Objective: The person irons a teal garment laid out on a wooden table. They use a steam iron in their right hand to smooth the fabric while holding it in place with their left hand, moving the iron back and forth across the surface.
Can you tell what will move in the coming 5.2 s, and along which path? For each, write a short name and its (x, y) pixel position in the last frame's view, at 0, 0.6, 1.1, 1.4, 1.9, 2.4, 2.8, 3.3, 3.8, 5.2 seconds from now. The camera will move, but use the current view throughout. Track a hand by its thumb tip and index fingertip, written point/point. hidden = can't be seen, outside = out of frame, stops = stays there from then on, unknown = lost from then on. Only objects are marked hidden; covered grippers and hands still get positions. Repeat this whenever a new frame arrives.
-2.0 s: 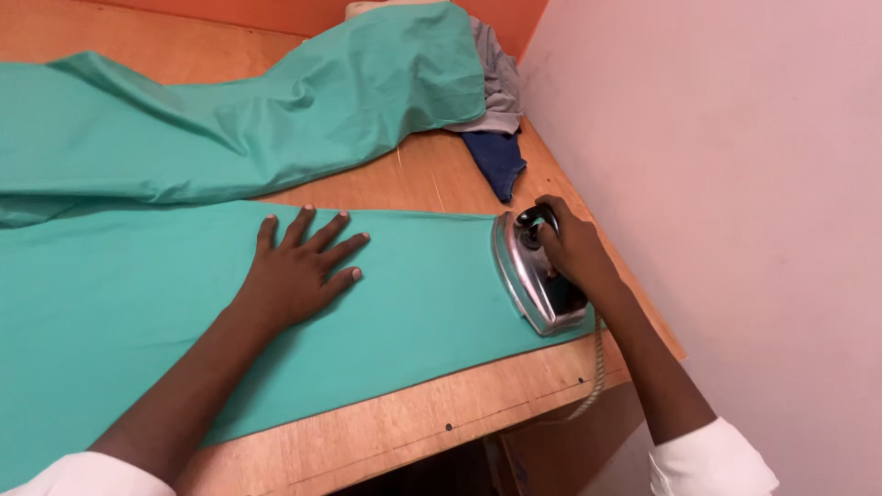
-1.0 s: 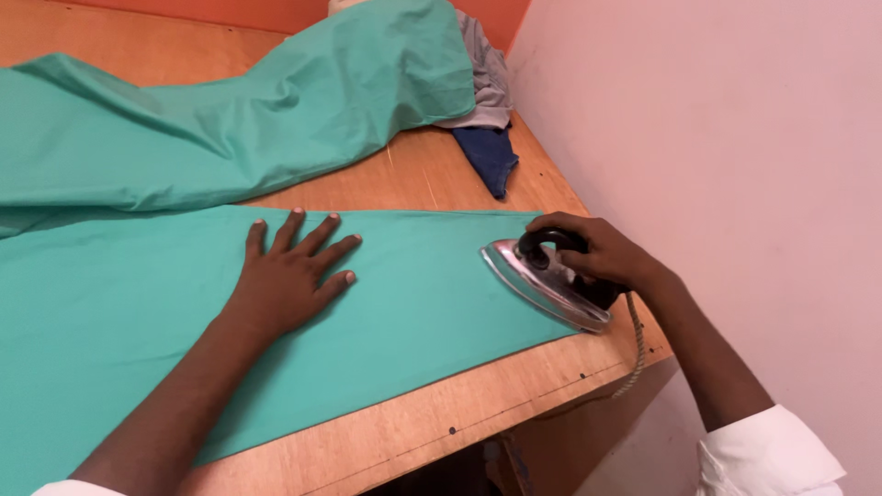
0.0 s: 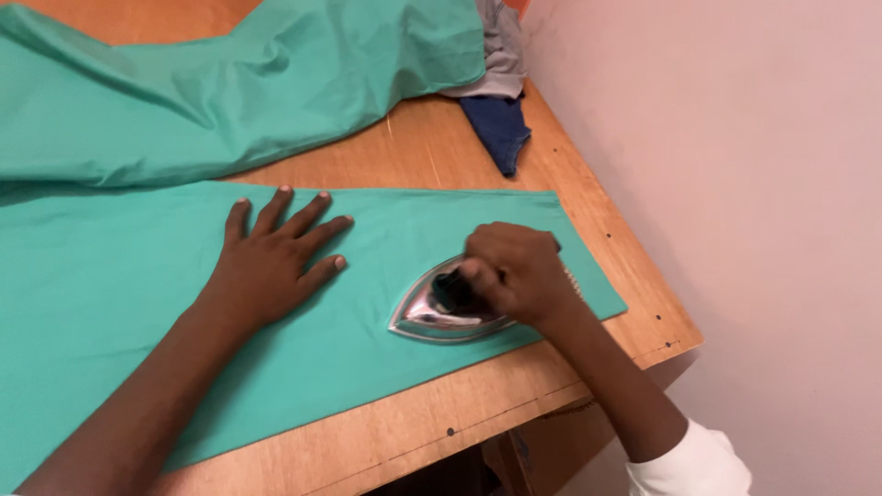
chrome iron with black handle: (462, 300) (487, 306) (403, 298) (386, 249) (386, 266) (389, 226) (417, 329) (380, 235) (360, 321) (335, 230)
left hand: (339, 263)/(342, 218) (337, 261)/(340, 219) (308, 233)/(317, 205) (273, 213)/(282, 190) (262, 207)/(272, 186) (272, 228)/(278, 200) (276, 231)/(286, 204) (258, 221)/(276, 192) (254, 214)/(269, 184) (595, 341)/(592, 285)
right hand: (459, 260)/(479, 264) (500, 250)/(526, 275) (405, 236)/(430, 258) (381, 179)/(391, 208) (385, 200)/(405, 229) (382, 157)/(398, 181) (425, 271)/(452, 293) (371, 163)/(389, 191) (356, 259)/(390, 276) (297, 163)/(324, 189)

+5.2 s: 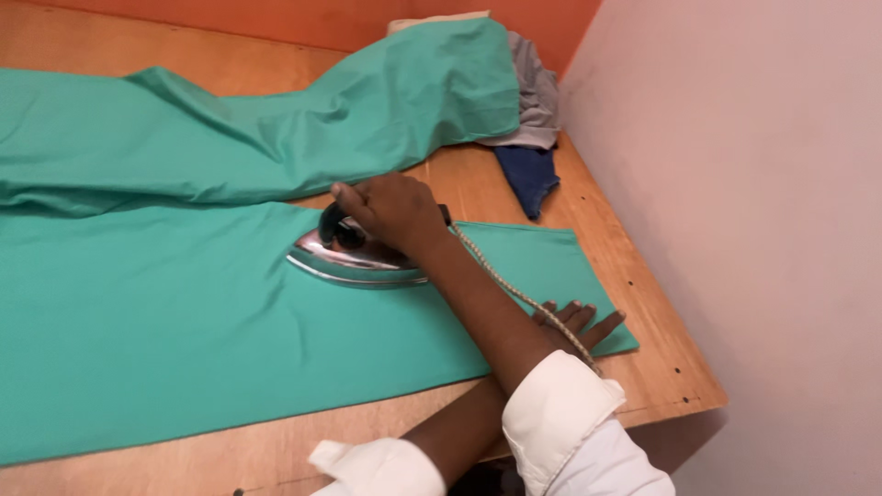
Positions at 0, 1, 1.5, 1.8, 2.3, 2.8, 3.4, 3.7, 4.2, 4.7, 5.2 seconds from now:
chrome iron with black handle: (361, 249) (317, 262) (343, 270) (340, 287) (290, 280) (308, 304) (308, 304) (283, 302) (269, 249) (256, 308) (271, 346)
left hand: (606, 382)/(605, 325) (625, 390)/(612, 361) (526, 438)/(523, 378) outside/(285, 433) outside/(27, 453) (53, 419)/(57, 354) (49, 405)/(47, 336) (62, 374)/(36, 318) (77, 374)/(41, 323) (81, 384)/(32, 329) (71, 378)/(37, 327)
right hand: (335, 190)/(356, 215) (287, 201)/(317, 231) (322, 209)/(340, 229) (320, 226)/(344, 249) (262, 209)/(290, 234) (515, 286)/(520, 259) (461, 267)/(467, 230) (245, 241)/(286, 258) (222, 175)/(266, 205) (197, 240)/(244, 260) (218, 281)/(281, 304)

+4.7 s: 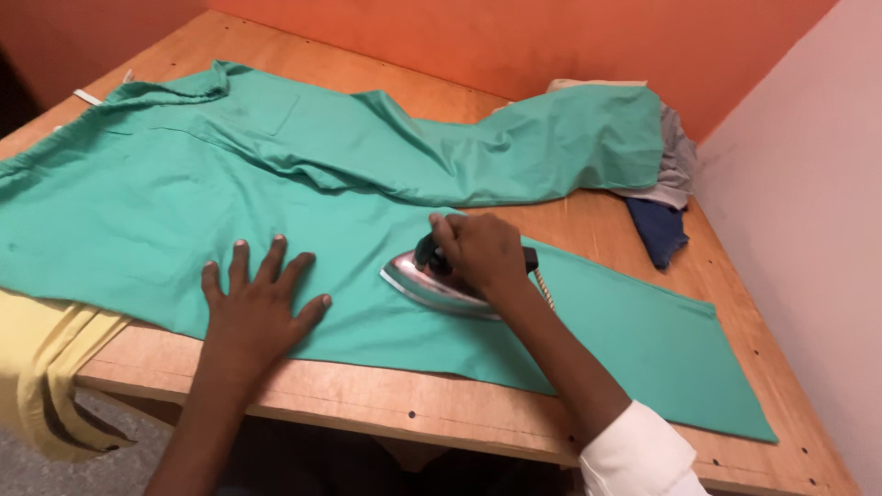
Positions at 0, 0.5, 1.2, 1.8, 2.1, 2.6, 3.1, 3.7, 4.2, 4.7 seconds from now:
chrome iron with black handle: (449, 280) (460, 310) (463, 322) (422, 285) (438, 271) (393, 250) (374, 262) (370, 238) (335, 240) (323, 245)
left hand: (326, 301)/(305, 255) (323, 295)/(308, 255) (278, 305)/(285, 267) (272, 182)/(279, 164) (276, 184)/(283, 167) (269, 187)/(277, 170) (266, 186)/(272, 167) (263, 181)/(270, 164) (267, 183)/(272, 164) (261, 177)/(266, 158)
right hand: (433, 218)/(448, 242) (446, 250)/(475, 280) (450, 270)/(481, 296) (407, 249)/(441, 258) (424, 231)/(454, 247) (374, 225)/(395, 222) (354, 242)/(378, 231) (338, 206)/(358, 198) (303, 206)/(325, 197) (288, 212)/(311, 203)

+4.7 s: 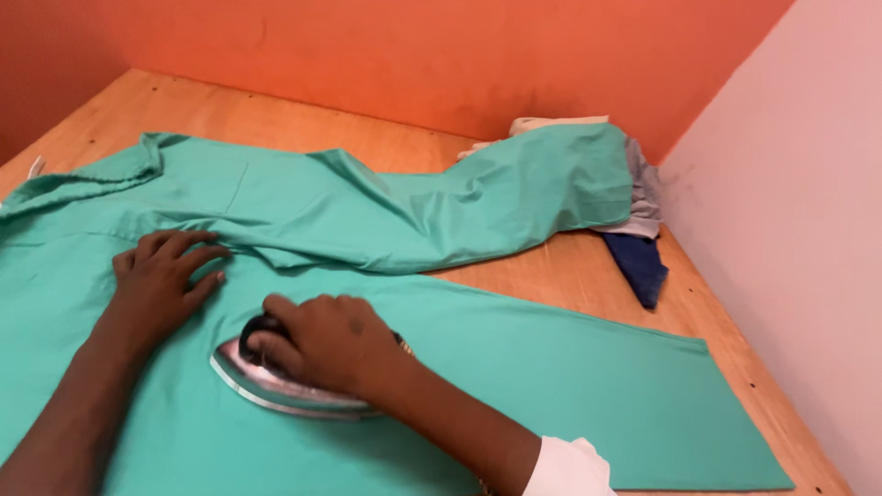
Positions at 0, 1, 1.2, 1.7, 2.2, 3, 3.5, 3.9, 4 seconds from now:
chrome iron with black handle: (299, 369) (288, 360) (288, 348) (290, 362) (271, 341) (251, 433) (354, 433) (425, 444) (394, 444)
left hand: (219, 282)/(223, 260) (222, 284)/(221, 267) (217, 285)/(217, 268) (128, 285)/(118, 251) (99, 274)/(114, 249) (219, 286)/(214, 249) (222, 287)/(216, 246) (228, 281)/(217, 240) (245, 287)/(237, 243)
right hand: (252, 345)/(280, 322) (253, 349)/(259, 328) (239, 324)/(268, 302) (278, 358)/(238, 316) (244, 324)/(231, 280) (250, 432)/(182, 402) (360, 435)/(322, 392) (437, 444)/(404, 399) (400, 445)/(372, 397)

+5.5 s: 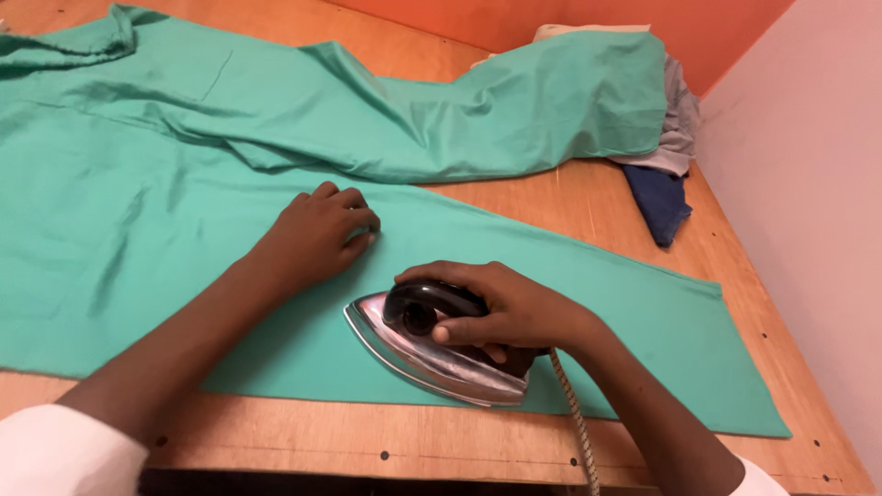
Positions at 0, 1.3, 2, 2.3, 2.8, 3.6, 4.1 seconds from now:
chrome iron with black handle: (444, 344) (437, 298) (407, 256) (493, 260) (554, 265) (657, 291) (568, 291)
left hand: (362, 244)/(367, 235) (353, 227)/(373, 220) (337, 223)/(365, 202) (347, 232)/(364, 207) (375, 248)/(395, 224) (445, 245)/(445, 221) (440, 245)/(440, 221)
right hand: (429, 339)/(398, 281) (488, 278)/(486, 253) (407, 196)/(419, 205) (508, 208)/(507, 217) (572, 209)/(571, 220) (678, 241)/(676, 257) (592, 234)/(588, 246)

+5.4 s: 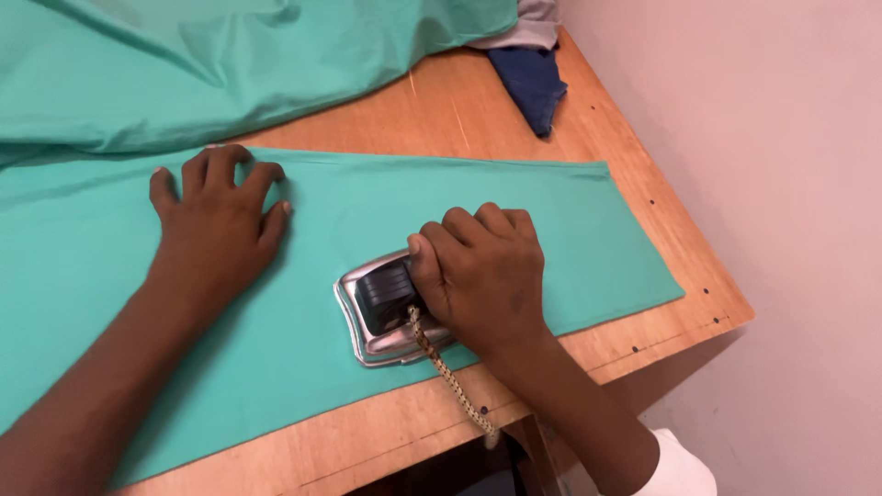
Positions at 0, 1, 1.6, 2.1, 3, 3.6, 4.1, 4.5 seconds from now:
chrome iron with black handle: (420, 303) (587, 275) (567, 242) (612, 252) (543, 259) (398, 249) (380, 333) (358, 313)
left hand: (284, 211)/(277, 177) (368, 272)/(379, 230) (366, 271)/(377, 229) (364, 270)/(374, 233) (338, 253)/(344, 216) (271, 216)/(273, 180) (255, 211)/(257, 174) (249, 202)/(249, 171)
right hand: (415, 237)/(431, 248) (622, 215)/(617, 241) (603, 179)/(601, 203) (638, 197)/(625, 208) (573, 232)/(546, 190) (414, 213)/(376, 179) (438, 305)/(366, 293) (405, 282)/(362, 264)

